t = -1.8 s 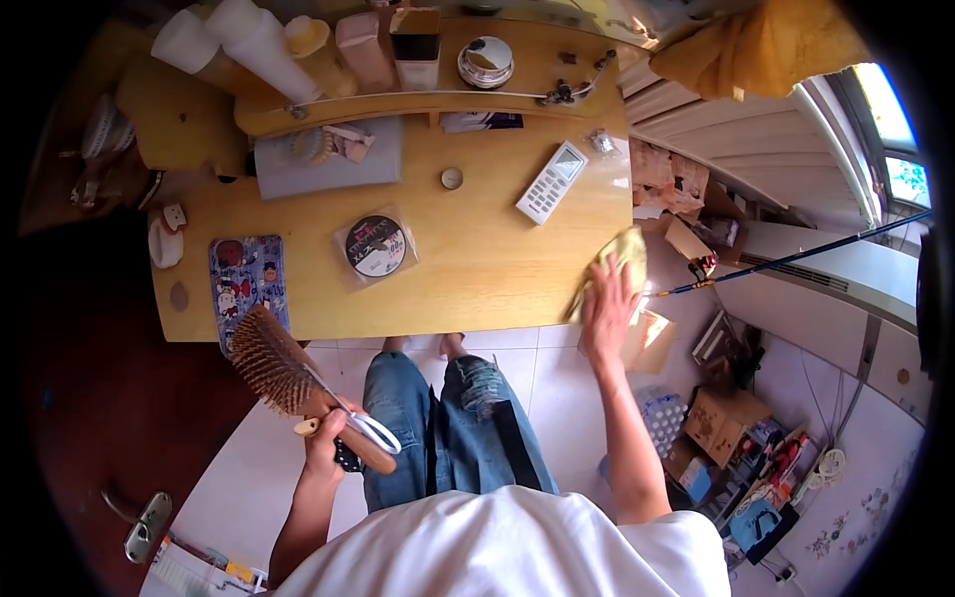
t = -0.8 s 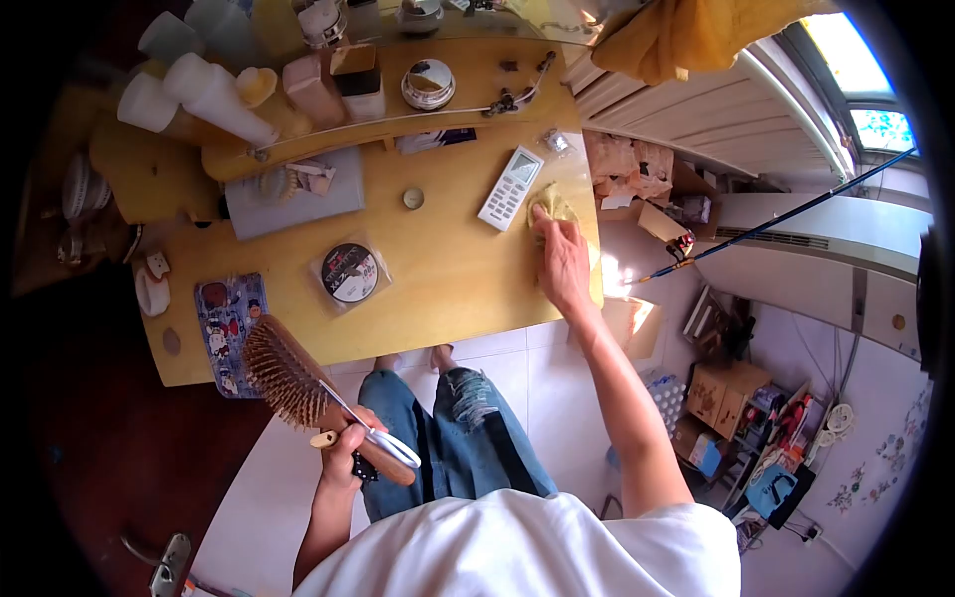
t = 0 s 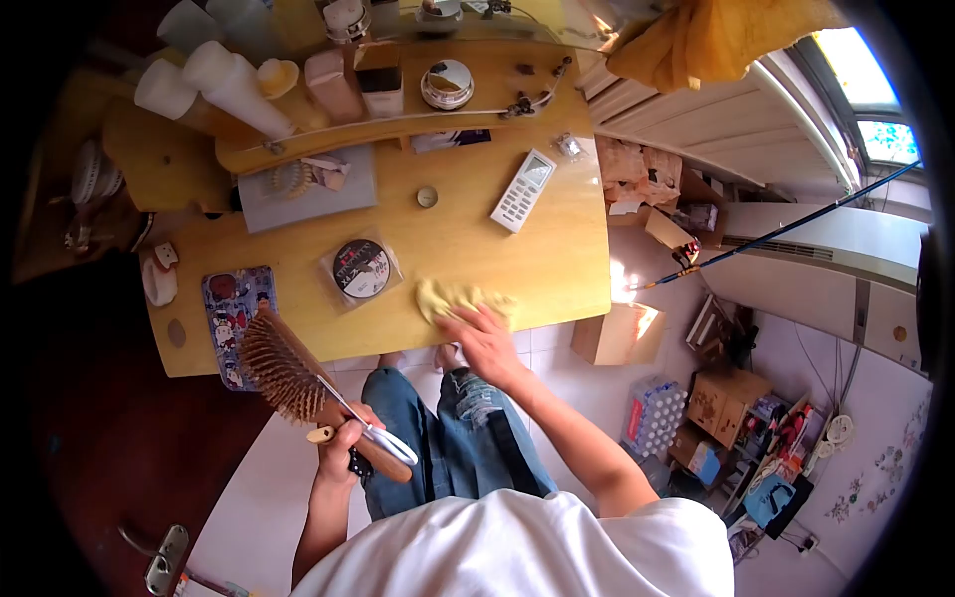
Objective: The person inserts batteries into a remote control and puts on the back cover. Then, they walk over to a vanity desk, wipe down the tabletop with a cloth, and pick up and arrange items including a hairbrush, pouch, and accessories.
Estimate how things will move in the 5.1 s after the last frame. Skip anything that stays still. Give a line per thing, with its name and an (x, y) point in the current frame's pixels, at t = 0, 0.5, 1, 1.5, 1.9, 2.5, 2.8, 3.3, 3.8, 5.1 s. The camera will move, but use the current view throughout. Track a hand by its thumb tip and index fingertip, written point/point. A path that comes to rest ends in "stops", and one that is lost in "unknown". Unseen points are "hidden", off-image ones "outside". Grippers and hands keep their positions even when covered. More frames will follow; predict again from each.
yellow cloth: (460, 304) (547, 265) (521, 250) (506, 262) (506, 278) (444, 230) (435, 240) (418, 324) (428, 286) (581, 283)
wooden paddle hairbrush: (301, 384) (319, 380) (323, 380) (332, 366) (322, 379) (317, 380) (307, 381) (285, 379) (283, 391) (307, 381)
white-handled scissors: (370, 431) (391, 427) (397, 425) (412, 407) (403, 420) (395, 418) (387, 418) (358, 409) (365, 420) (381, 419)
white remote control: (524, 190) (522, 189) (501, 162) (491, 150) stops
small round cap: (427, 196) (427, 196) (427, 196) (427, 196) (505, 214) (546, 186) stops
round black spool in clear bag: (361, 269) (361, 269) (361, 269) (361, 269) (361, 269) (361, 269) (361, 269) (361, 269) (396, 271) (538, 224)
small wooden stick: (319, 434) (337, 432) (341, 429) (350, 417) (342, 429) (336, 428) (330, 429) (309, 424) (308, 432) (326, 428)
black polka-dot scrunchie: (360, 463) (374, 459) (376, 456) (382, 446) (374, 457) (369, 454) (362, 457) (340, 448) (341, 456) (364, 452)
left hand: (355, 430)/(362, 422) (377, 426)/(380, 418) (377, 421)/(392, 419) (387, 399)/(396, 395) (377, 416)/(388, 410) (373, 412)/(378, 405) (364, 414)/(364, 406) (337, 404)/(337, 395) (335, 415)/(338, 407) (360, 413)/(358, 405)
right hand: (462, 340)/(448, 327) (493, 236)/(527, 173) (481, 211)/(501, 178) (489, 260)/(484, 232) (478, 216)/(488, 207) (433, 246)/(414, 218) (429, 266)/(402, 245) (415, 323)/(395, 302) (408, 311)/(397, 243) (558, 270)/(559, 236)

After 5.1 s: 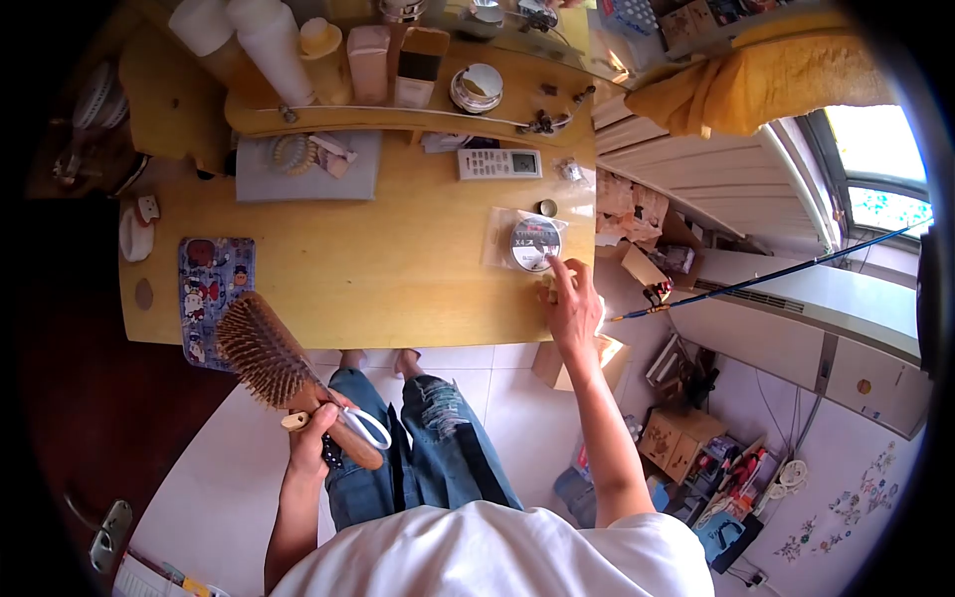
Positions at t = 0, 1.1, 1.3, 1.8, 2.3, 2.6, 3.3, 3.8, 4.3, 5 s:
yellow cloth: (567, 306) (474, 222) (456, 304) (441, 279) (318, 320) (554, 293) (288, 306) (355, 513) (543, 381) (338, 281)
wooden paddle hairbrush: (279, 369) (266, 372) (263, 374) (257, 377) (232, 411) (244, 417) (179, 423) (227, 412) (252, 401) (205, 386)
white-handled scissors: (352, 418) (345, 424) (342, 421) (337, 424) (312, 446) (316, 453) (234, 476) (307, 472) (531, 326) (525, 304)
round black spool in clear bag: (534, 242) (403, 217) (405, 216) (422, 188) stops
small wooden stick: (294, 421) (284, 423) (282, 425) (277, 427) (260, 457) (266, 459) (198, 471) (244, 460) (271, 445) (228, 402)
black polka-dot scrunchie: (331, 451) (319, 454) (316, 456) (311, 457) (298, 481) (300, 484) (220, 500) (271, 497) (307, 474) (259, 401)
left hand: (331, 410)/(329, 401) (322, 413)/(325, 406) (318, 414)/(325, 408) (309, 415)/(315, 407) (288, 441)/(286, 430) (292, 446)/(299, 437) (221, 468)/(225, 458) (276, 455)/(286, 446) (301, 428)/(306, 426) (223, 370)/(229, 364)
right hand: (546, 291)/(553, 257) (461, 191)/(450, 168) (406, 283)/(393, 257) (429, 273)/(425, 241) (295, 333)/(277, 300) (554, 304)/(563, 277) (277, 304)/(266, 281) (330, 491)/(346, 490) (538, 342)/(547, 354) (330, 302)/(320, 269)

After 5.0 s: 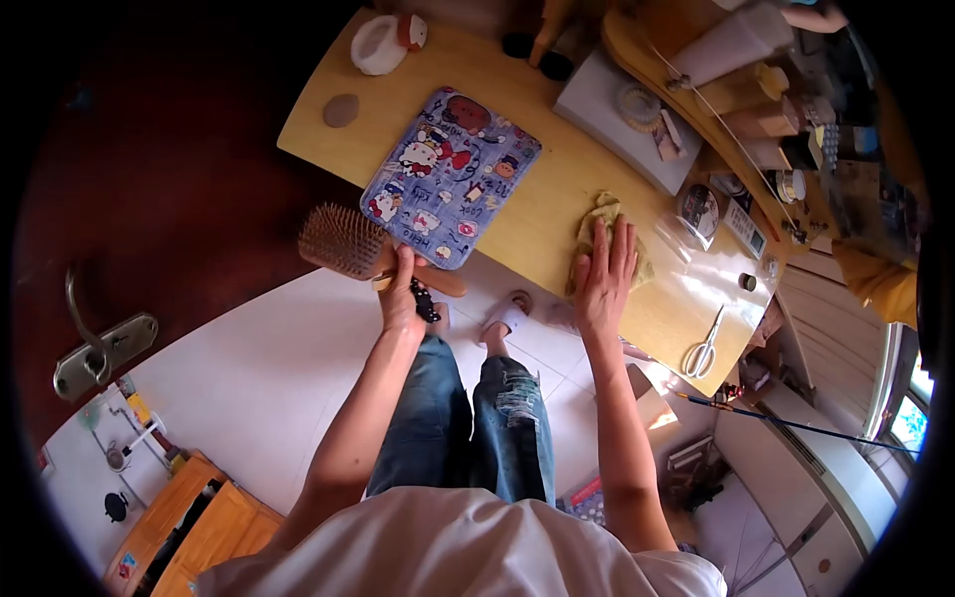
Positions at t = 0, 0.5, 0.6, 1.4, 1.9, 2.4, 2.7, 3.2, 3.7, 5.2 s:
yellow cloth: (612, 242) (546, 214) (543, 215) (584, 252) (428, 191) (526, 225) (473, 138) (492, 83) (509, 88) (663, 420)
wooden paddle hairbrush: (363, 249) (360, 231) (358, 230) (290, 301) (254, 355) (251, 334) (246, 334) (247, 332) (246, 331) (592, 231)
blue Hello Kitty pouch: (451, 176) (449, 171) (448, 171) (386, 236) (335, 355) (340, 368) (336, 374) (333, 357) (336, 355) (659, 305)
small wooden stick: (382, 282) (377, 264) (376, 264) (305, 345) (266, 396) (260, 382) (257, 382) (257, 380) (258, 379) (549, 278)
black polka-dot scrunchie: (424, 301) (409, 295) (408, 294) (341, 371) (292, 435) (277, 420) (272, 420) (273, 418) (276, 417) (545, 334)
left hand: (404, 246)/(406, 244) (407, 238)/(407, 236) (408, 238)/(407, 237) (336, 323)/(347, 303) (290, 403)/(307, 366) (285, 395)/(307, 367) (281, 398)/(301, 365) (280, 395)/(305, 362) (281, 393)/(304, 359) (591, 289)/(577, 287)
right hand: (586, 254)/(601, 220) (519, 223)/(527, 190) (513, 223)/(520, 189) (584, 268)/(594, 232) (420, 215)/(411, 183) (515, 255)/(524, 217) (467, 176)/(465, 134) (489, 106)/(498, 84) (506, 100)/(513, 86) (661, 438)/(672, 425)

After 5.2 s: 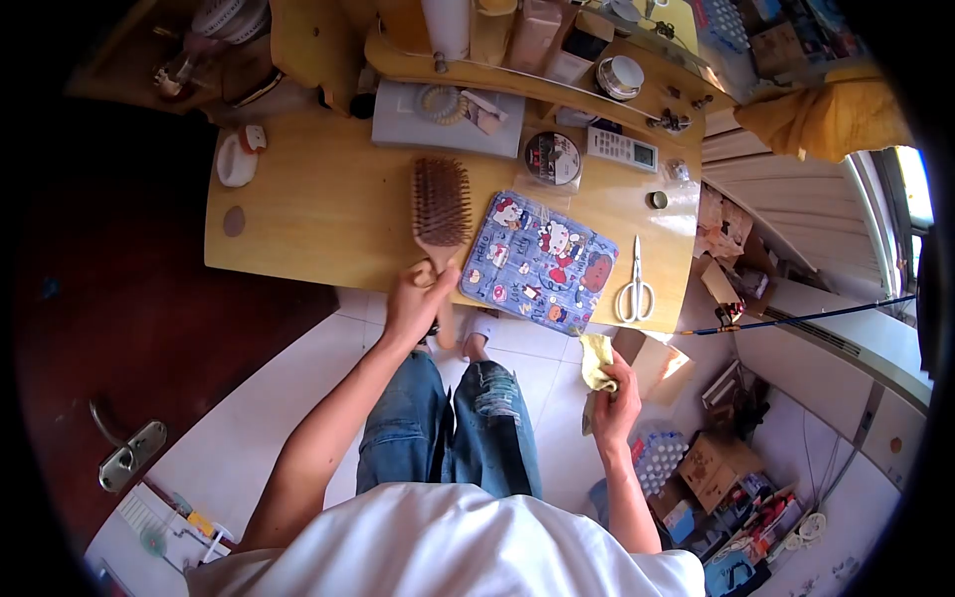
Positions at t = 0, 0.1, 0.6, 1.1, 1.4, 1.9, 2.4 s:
yellow cloth: (598, 367) (604, 366) (574, 392) (534, 264) (624, 307) (643, 332) (621, 325)
wooden paddle hairbrush: (440, 224) (427, 225) (552, 324) (515, 341) (610, 363) (626, 380) (603, 373)
small wooden stick: (422, 278) (412, 291) (486, 366) (443, 386) (429, 259) (466, 202) (466, 202)
black polka-dot scrunchie: (433, 325) (437, 336) (468, 412) (419, 437) (424, 323) (420, 248) (412, 208)
left hand: (456, 272)/(451, 275) (450, 286)/(444, 296) (530, 388)/(515, 411) (484, 400)/(476, 412) (460, 276)/(461, 275) (440, 218)/(420, 200) (400, 210)/(390, 187)
right hand: (606, 386)/(608, 369) (610, 384)/(612, 369) (605, 334)/(566, 317) (595, 296)/(549, 267) (674, 329)/(632, 286) (689, 362)/(654, 325) (664, 345)/(626, 313)

